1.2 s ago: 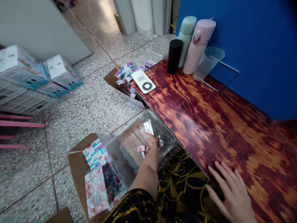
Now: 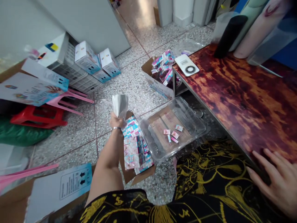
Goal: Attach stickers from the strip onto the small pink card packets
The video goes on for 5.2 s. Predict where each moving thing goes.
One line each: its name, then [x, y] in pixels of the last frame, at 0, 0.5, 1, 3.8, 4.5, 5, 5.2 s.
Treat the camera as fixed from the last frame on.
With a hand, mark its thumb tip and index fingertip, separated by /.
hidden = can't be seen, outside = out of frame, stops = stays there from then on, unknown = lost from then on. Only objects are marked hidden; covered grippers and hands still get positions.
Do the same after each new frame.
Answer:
bundle of clear plastic bags: [120, 107] [124, 117] [128, 129] [143, 124] hidden hidden hidden

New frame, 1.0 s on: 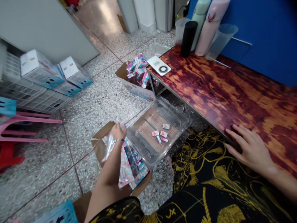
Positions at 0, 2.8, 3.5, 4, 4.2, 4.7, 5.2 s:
bundle of clear plastic bags: [110, 142] [126, 133] hidden hidden hidden hidden hidden
left hand: [131, 128]/[127, 125] [189, 124]/[187, 124] unknown
right hand: [228, 142]/[227, 131] [227, 143]/[226, 128] [239, 156]/[233, 142] outside outside unknown

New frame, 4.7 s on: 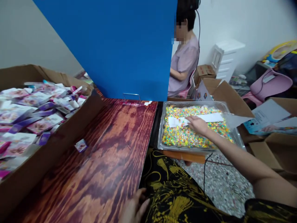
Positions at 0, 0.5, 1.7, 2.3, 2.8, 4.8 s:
long sticker strip: [196, 120] [196, 117] [143, 165] [101, 213] [98, 201] [87, 191]
small pink card packet: [81, 146] [81, 146] [81, 146] [81, 146] [81, 162] hidden
large cardboard box of pink card packets: [35, 121] [35, 121] [35, 121] [35, 121] [35, 121] [18, 121]
left hand: [147, 199]/[148, 190] [163, 175]/[163, 168] [117, 150]/[121, 143] [64, 197]/[68, 201] [73, 192]/[70, 194] [25, 174]/[12, 173]
right hand: [189, 123]/[185, 118] [196, 119]/[189, 118] [149, 164]/[136, 159] [95, 171]/[86, 170] [84, 168]/[78, 172] [74, 124]/[77, 116]

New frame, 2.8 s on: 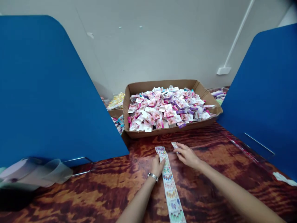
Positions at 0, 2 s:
long sticker strip: [170, 186] [166, 166]
large cardboard box of pink card packets: [169, 108] [176, 102]
left hand: [166, 159]/[164, 158] [160, 126]/[158, 121]
right hand: [180, 155]/[175, 153] [191, 120]/[196, 117]

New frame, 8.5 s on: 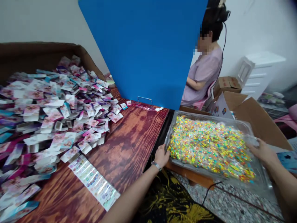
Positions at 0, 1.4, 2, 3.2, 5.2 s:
handful of colorful bead packets: hidden [192, 134] [200, 131] [135, 130] [134, 131]
left hand: [168, 152]/[165, 144] [196, 145]/[189, 129] [205, 145]/[199, 126] [136, 135]/[126, 127] [170, 144]/[167, 140]
right hand: [246, 141]/[255, 134] [196, 141]/[194, 132] [206, 140]/[204, 130] [139, 124]/[134, 118] unknown

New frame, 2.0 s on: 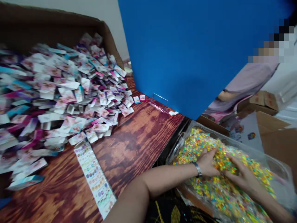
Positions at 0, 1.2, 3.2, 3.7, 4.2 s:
clear tray of colorful bead packets: [225, 180] [225, 180] [231, 186] [234, 193] [230, 188]
handful of colorful bead packets: [223, 161] [144, 131] [144, 137] stops
left hand: [224, 178]/[219, 150] [143, 137]/[135, 125] [177, 156]/[175, 151] [177, 157]/[178, 151] [181, 156]/[180, 147]
right hand: [224, 169]/[223, 156] [149, 124]/[144, 116] unknown

